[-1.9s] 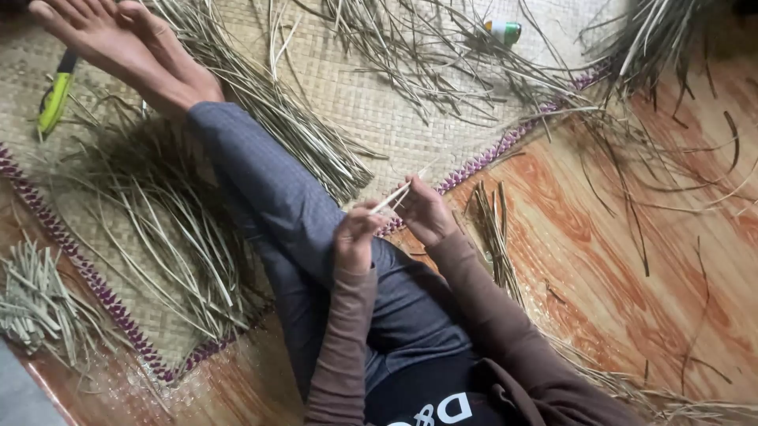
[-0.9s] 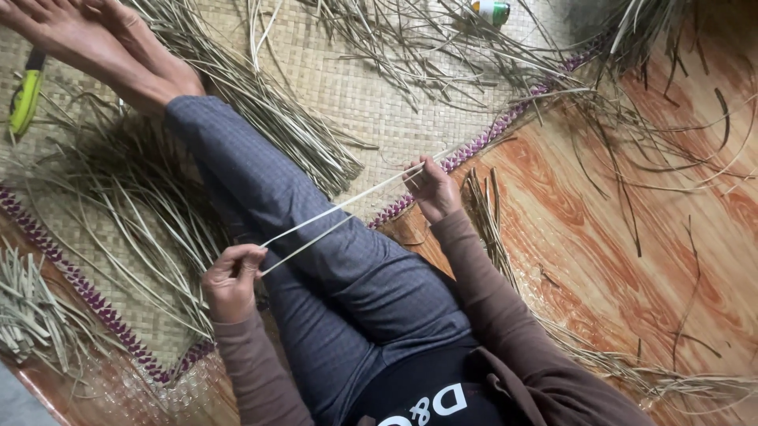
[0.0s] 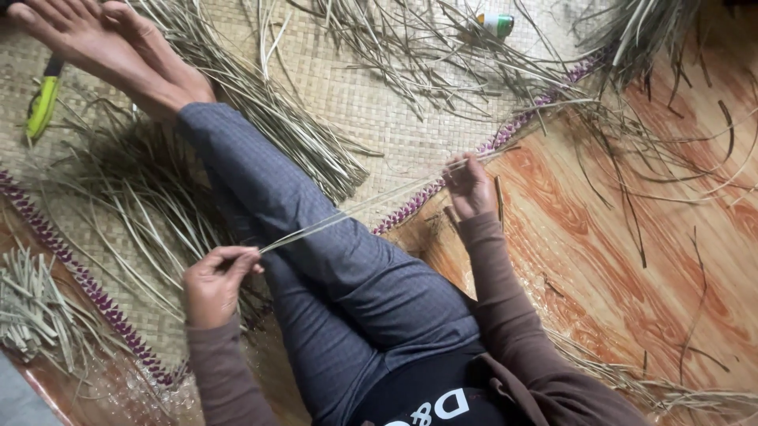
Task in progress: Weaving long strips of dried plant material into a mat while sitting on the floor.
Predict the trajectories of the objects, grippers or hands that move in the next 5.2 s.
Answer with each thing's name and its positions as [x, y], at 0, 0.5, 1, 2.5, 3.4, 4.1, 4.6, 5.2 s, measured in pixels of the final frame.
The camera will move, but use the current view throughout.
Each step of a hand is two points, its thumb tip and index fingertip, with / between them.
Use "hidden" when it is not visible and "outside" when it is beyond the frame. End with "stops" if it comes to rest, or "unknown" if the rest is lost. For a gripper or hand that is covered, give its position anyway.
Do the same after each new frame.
pale dried plant strip: [361, 206] [447, 102] [276, 111] hidden hidden hidden hidden hidden
pale dried plant strip: hidden hidden hidden hidden [377, 56] [410, 165] [396, 158] [435, 199]
left hand: [254, 255]/[253, 254] [358, 203]/[358, 193] [353, 200]/[356, 195] [375, 159]/[376, 156] [380, 171]/[382, 167] [404, 179]/[400, 169] [409, 180]/[408, 184] [392, 171]/[396, 168]
right hand: [475, 156]/[469, 153] [398, 142]/[389, 114] [297, 139]/[295, 134] [364, 104]/[358, 90] [400, 100]/[404, 105] [448, 214]/[436, 206] [434, 230]/[428, 229] [536, 229]/[533, 233]

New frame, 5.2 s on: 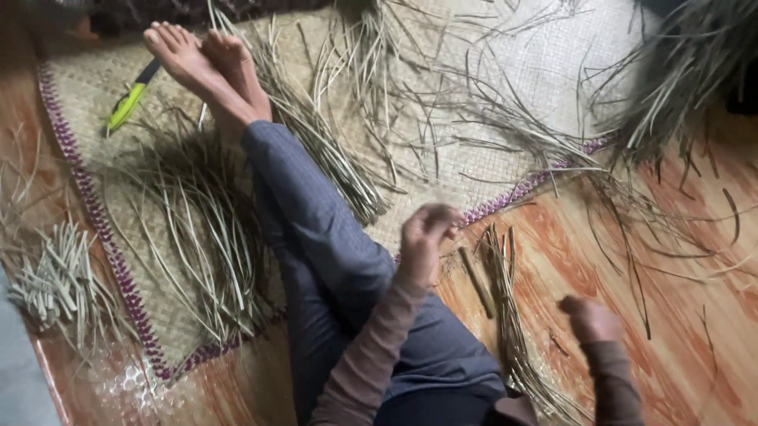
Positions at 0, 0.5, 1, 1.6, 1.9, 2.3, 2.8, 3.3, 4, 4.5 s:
pale dried plant strip: [474, 251] [416, 210] [415, 231] [363, 223] [357, 225] [352, 225] [412, 220] [401, 221] [412, 221] [337, 108]
left hand: [449, 215]/[453, 213] [431, 232]/[435, 234] [412, 240]/[413, 248] [242, 237]/[259, 254] [212, 248]/[227, 248] [223, 241]/[230, 242] [308, 229]/[307, 230] [365, 228]/[361, 219] [370, 239]/[366, 238] [392, 247]/[392, 246]
right hand: [562, 300]/[558, 304] [464, 260]/[442, 262] [418, 223]/[413, 221] [453, 204]/[447, 200] [466, 204]/[461, 199] [476, 204]/[471, 200] [526, 197]/[520, 191] [398, 226]/[395, 230] [452, 198]/[447, 195] [344, 117]/[341, 124]

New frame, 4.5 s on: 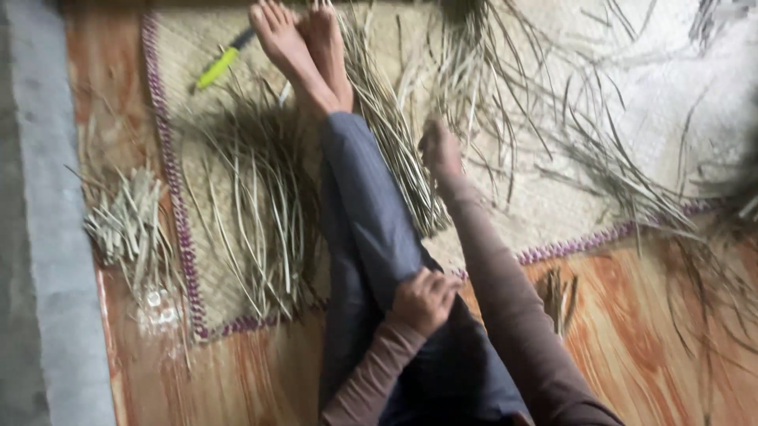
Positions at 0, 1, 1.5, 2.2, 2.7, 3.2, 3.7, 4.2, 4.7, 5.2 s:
pale dried plant strip: hidden hidden hidden hidden [522, 180] [515, 245] [543, 284] [523, 258] [521, 261] [451, 260]
left hand: [456, 285]/[456, 284] [498, 258]/[499, 254] [498, 258]/[500, 257] [488, 249]/[490, 244] [507, 259]/[505, 256] [519, 252]/[514, 262] [521, 250]/[519, 251] [517, 254]/[514, 260] [518, 274]/[514, 274] [389, 263]/[386, 268]
right hand: [426, 129]/[420, 135] [448, 134]/[453, 112] [510, 152]/[502, 135] [531, 198]/[529, 193] [539, 221]/[543, 234] [547, 342]/[541, 329] [596, 326]/[593, 330] [538, 262]/[528, 256] [530, 264]/[522, 263] [523, 253]/[521, 248]

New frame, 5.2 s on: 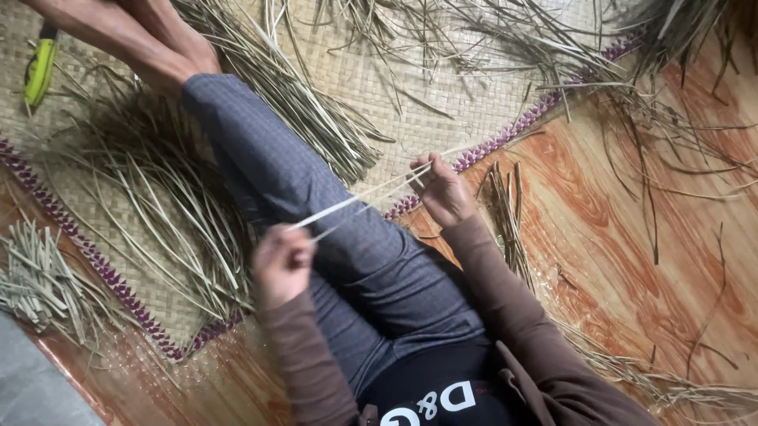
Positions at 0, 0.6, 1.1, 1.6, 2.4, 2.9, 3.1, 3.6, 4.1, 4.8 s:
pale dried plant strip: [361, 198] [335, 207] [379, 207] [417, 118] [269, 71] hidden hidden hidden hidden hidden
pale dried plant strip: hidden hidden hidden hidden hidden hidden [373, 72] [396, 166] [466, 244] [451, 252]
left hand: [291, 230]/[290, 237] [201, 261]/[208, 261] [270, 254]/[272, 258] [392, 193]/[388, 199] [368, 178]/[369, 171] [390, 173]/[390, 167] [397, 158]/[396, 152] [402, 157]/[404, 163] [404, 164]/[405, 172] [411, 166]/[406, 167]
right hand: [438, 158]/[433, 153] [445, 156]/[440, 150] [515, 145]/[509, 140] [431, 134]/[424, 142] [291, 94]/[289, 94] [429, 83]/[429, 84] [385, 99]/[390, 95] [414, 197]/[413, 200] [521, 305]/[511, 317] [402, 152]/[395, 149]

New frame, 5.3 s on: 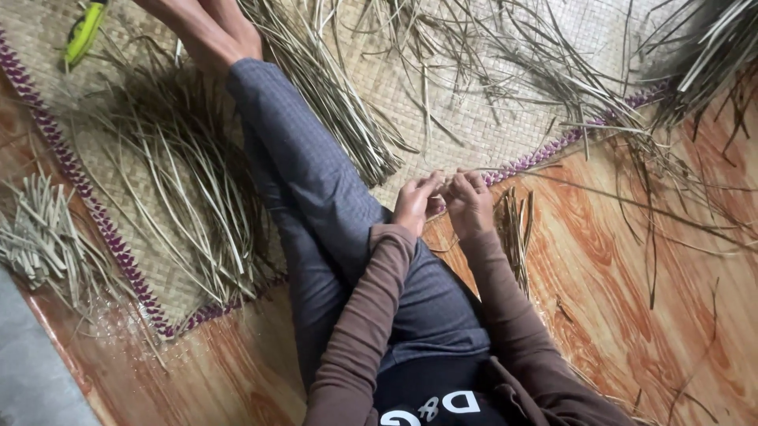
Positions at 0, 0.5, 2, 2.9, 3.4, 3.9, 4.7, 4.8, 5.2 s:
pale dried plant strip: [533, 176] [465, 184] [432, 180] [396, 160] [461, 148] [433, 187] [425, 190] stops
left hand: [437, 171]/[435, 180] [451, 173]/[451, 178] [372, 194]/[372, 205] [301, 183]/[304, 190] [377, 182]/[372, 174] [435, 191]/[430, 183] [431, 192]/[431, 198] [433, 194]/[434, 200] [435, 192]/[430, 192]
right hand: [458, 175]/[463, 175] [484, 170]/[479, 171] [510, 155]/[505, 150] [507, 158]/[502, 153] [595, 158]/[580, 152] [437, 185]/[436, 191] [428, 209]/[432, 204] [432, 210]/[436, 201] [438, 205]/[440, 202]

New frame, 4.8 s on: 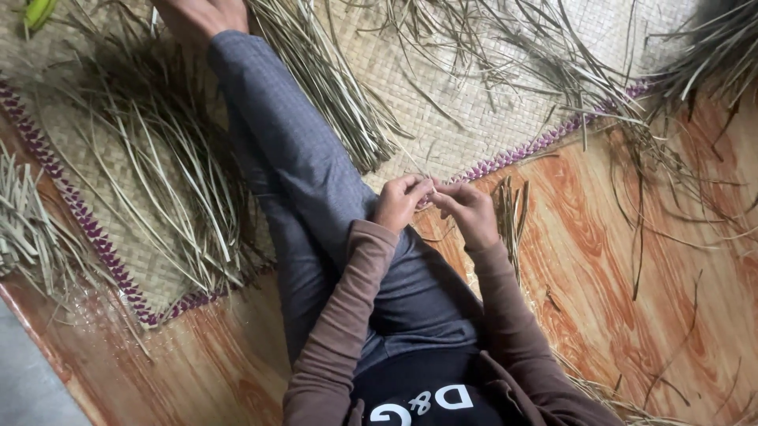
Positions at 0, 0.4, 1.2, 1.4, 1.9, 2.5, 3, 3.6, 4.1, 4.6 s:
pale dried plant strip: [426, 178] [426, 174] [443, 212] [495, 228] [406, 146] [330, 75] hidden hidden hidden hidden
thin dried plant strip: [432, 102] [432, 102] [432, 102] [432, 102] [432, 102] [432, 102] [432, 102] [413, 66] [507, 184] [437, 148]
left hand: [432, 182]/[433, 189] [434, 180]/[429, 180] [398, 137]/[393, 137] [401, 132]/[394, 135] [367, 129]/[350, 124] [364, 130]/[351, 125] [355, 129]/[343, 124] [415, 130]/[417, 114] [436, 140]/[439, 131] [433, 130]/[433, 133]
right hand: [432, 199]/[436, 190] [438, 194]/[440, 190] [508, 321]/[512, 332] [555, 305]/[561, 317] outside [348, 111]/[354, 117] [412, 108]/[414, 103] [426, 107]/[432, 116] [537, 208]/[521, 221] [450, 145]/[435, 164]

